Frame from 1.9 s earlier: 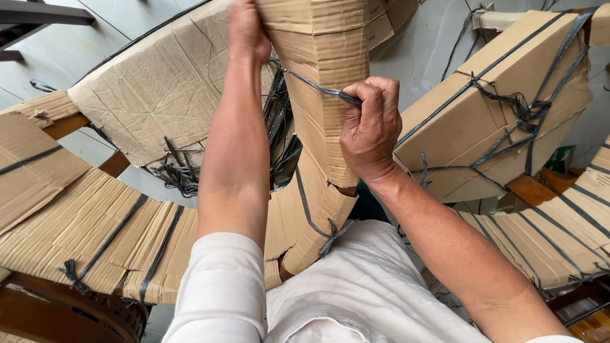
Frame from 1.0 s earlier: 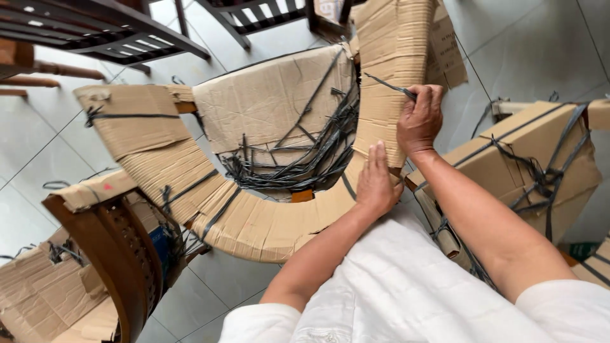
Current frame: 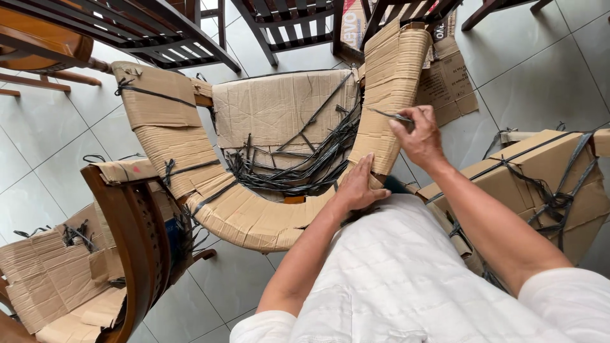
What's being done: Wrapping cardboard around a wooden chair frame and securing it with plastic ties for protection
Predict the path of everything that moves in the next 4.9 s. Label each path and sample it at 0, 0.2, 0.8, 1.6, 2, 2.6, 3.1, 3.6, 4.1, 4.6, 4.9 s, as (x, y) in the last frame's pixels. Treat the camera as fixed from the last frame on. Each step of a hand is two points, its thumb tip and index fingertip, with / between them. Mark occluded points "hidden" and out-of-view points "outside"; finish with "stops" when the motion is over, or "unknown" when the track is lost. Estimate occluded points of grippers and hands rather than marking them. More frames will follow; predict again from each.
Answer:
black plastic tie: (396, 117) (427, 130) (389, 107) (352, 87) (351, 68) (431, 68) (431, 48) (456, 31) (426, 43) (399, 37) (399, 36)
left hand: (389, 193)/(372, 152) (386, 152)/(373, 144) (377, 78)/(370, 91) (362, 80)/(365, 88) (338, 51)/(344, 52) (406, 70)/(411, 77) (415, 49)/(420, 47) (388, 29)/(390, 32) (427, 55)/(424, 67) (416, 41)/(426, 64) (416, 39)/(427, 62)
right hand: (396, 123)/(402, 118) (444, 115)/(435, 127) (410, 110)/(408, 109) (405, 110)/(404, 115) (421, 87)/(422, 97) (462, 68)/(461, 77) (449, 41)/(450, 51) (500, 7)/(496, 23) (434, 6)/(433, 19) (425, 29)/(419, 31) (424, 31)/(424, 34)

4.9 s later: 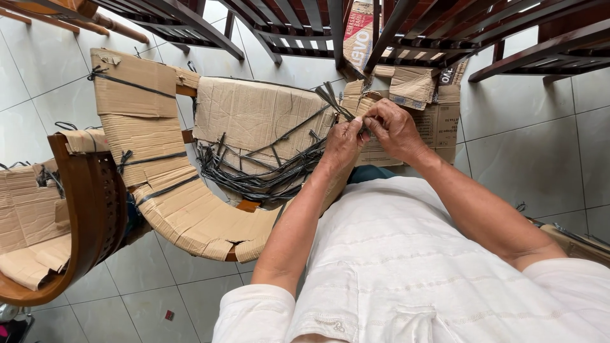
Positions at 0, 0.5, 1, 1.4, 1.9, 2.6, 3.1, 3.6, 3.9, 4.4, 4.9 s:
black plastic tie: (345, 111) (364, 122) (379, 120) (375, 123) (358, 122) (359, 129) (363, 134) (358, 127) stops
left hand: (361, 118)/(368, 140) (361, 117)/(365, 127) (359, 111)/(357, 124) (361, 117)/(359, 129) (356, 110)/(356, 125) (354, 124)/(346, 111) (364, 144)/(359, 133) (353, 124)/(354, 139) (349, 117)/(349, 130) (355, 128)/(352, 131) (354, 114)/(361, 117)
right hand: (365, 117)/(365, 118) (388, 110)/(386, 115) (429, 111)/(427, 113) (409, 121)/(412, 100) (361, 131)/(366, 119) (361, 133)/(363, 133) (366, 129)/(365, 136) (366, 126)/(363, 122) stops

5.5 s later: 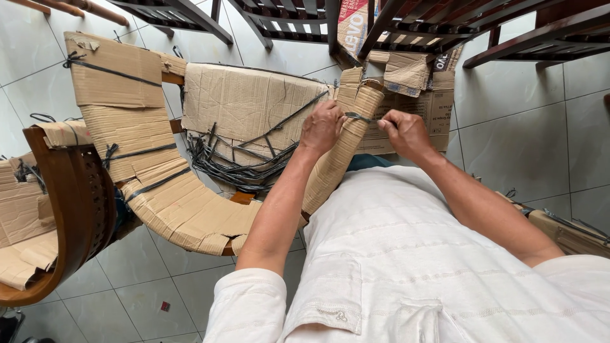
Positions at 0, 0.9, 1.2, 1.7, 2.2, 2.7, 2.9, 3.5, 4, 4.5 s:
black plastic tie: (358, 117) (362, 102) (361, 104) (353, 100) (362, 99) (362, 112) (359, 109) (361, 110) (362, 121) (359, 120)
left hand: (345, 117)/(341, 121) (368, 116)/(368, 116) (368, 115)/(369, 116) (364, 107)/(357, 99) (361, 117)/(352, 91) (359, 116)/(353, 100) (358, 117)/(358, 105) (362, 122)/(361, 118) (347, 130)/(344, 129) (323, 208)/(306, 186)
right hand: (382, 121)/(382, 126) (398, 83)/(379, 86) (368, 102)/(363, 105) (366, 111)/(366, 112) (368, 107)/(371, 106) (367, 112)/(365, 109) (365, 116)/(365, 118) (365, 116)/(366, 118) (385, 113)/(386, 118) (429, 186)/(433, 185)

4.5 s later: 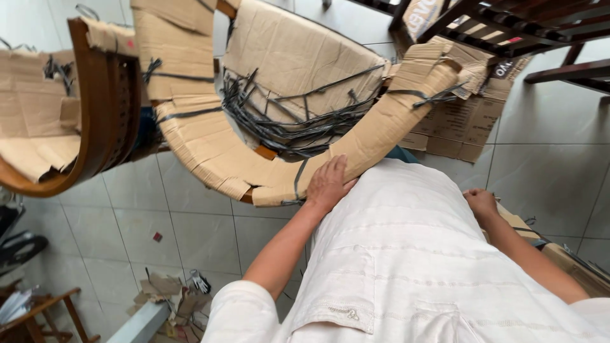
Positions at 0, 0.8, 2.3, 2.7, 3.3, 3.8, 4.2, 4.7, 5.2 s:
cardboard-wrapped wooden armchair: (284, 114) (283, 123) (295, 119) (288, 118) (291, 119) (289, 118) (277, 111) stops
black plastic tie: hidden hidden hidden (314, 126) (284, 128) (279, 165) (273, 181) (294, 153) (308, 175)
left hand: (357, 182)/(346, 156) (226, 173)/(212, 179) (214, 166)/(201, 176) (211, 162)/(197, 173) (212, 163)/(201, 173) (221, 166)/(197, 168) (286, 164)/(292, 156) (300, 191)/(305, 173) (251, 134)/(270, 147)
right hand: (461, 190)/(464, 191) (367, 138)/(384, 138) (317, 116)/(317, 115) (319, 132)/(319, 130) (288, 122)/(285, 118) (292, 173)/(287, 158) (282, 210)/(276, 203) (297, 172)/(293, 182) (358, 191)/(351, 199)

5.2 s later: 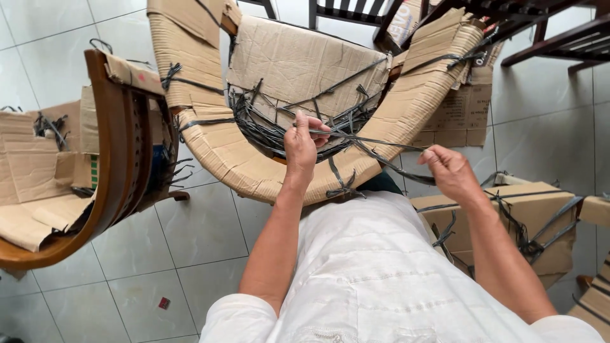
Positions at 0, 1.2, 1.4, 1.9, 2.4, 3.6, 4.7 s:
black plastic tie: (367, 145) (432, 145) (450, 171) (374, 115) (383, 100) (451, 111) (470, 98)
left hand: (298, 112)/(318, 125) (410, 127)/(401, 136) (388, 108)/(385, 114) (386, 105)/(382, 115) (387, 89)/(391, 100) (341, 58)/(349, 65) (439, 108)/(447, 97)
right hand: (425, 151)/(418, 162) (461, 157)/(450, 159) (489, 156)/(480, 155) (433, 137)/(427, 141) (417, 135)/(414, 140) (484, 125)/(480, 131) (460, 90)/(450, 98)

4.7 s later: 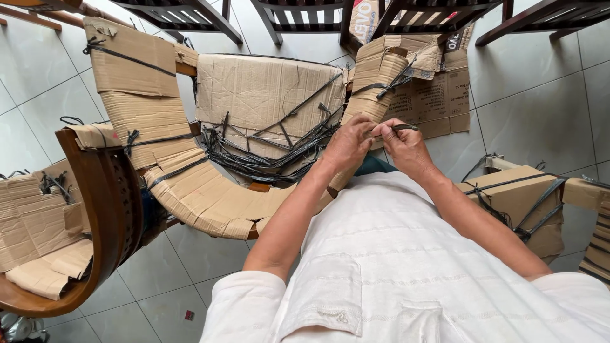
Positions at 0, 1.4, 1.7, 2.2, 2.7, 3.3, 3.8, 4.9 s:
black plastic tie: (396, 129) (337, 112) (290, 146) (285, 132) (273, 138) (284, 144) (283, 139) (328, 128)
left hand: (372, 138)/(378, 126) (282, 136)/(281, 149) (285, 142)/(290, 149) (276, 142)/(279, 144) (279, 143)/(291, 151) (293, 142)/(299, 144) (296, 142)/(295, 140) (292, 147)/(290, 160)
right hand: (382, 125)/(374, 133) (437, 68)/(460, 40) (291, 151)/(296, 157) (298, 144)/(281, 116) (286, 161)/(264, 138) (292, 150)/(284, 148) (292, 146)/(290, 141) (397, 71)/(391, 82)

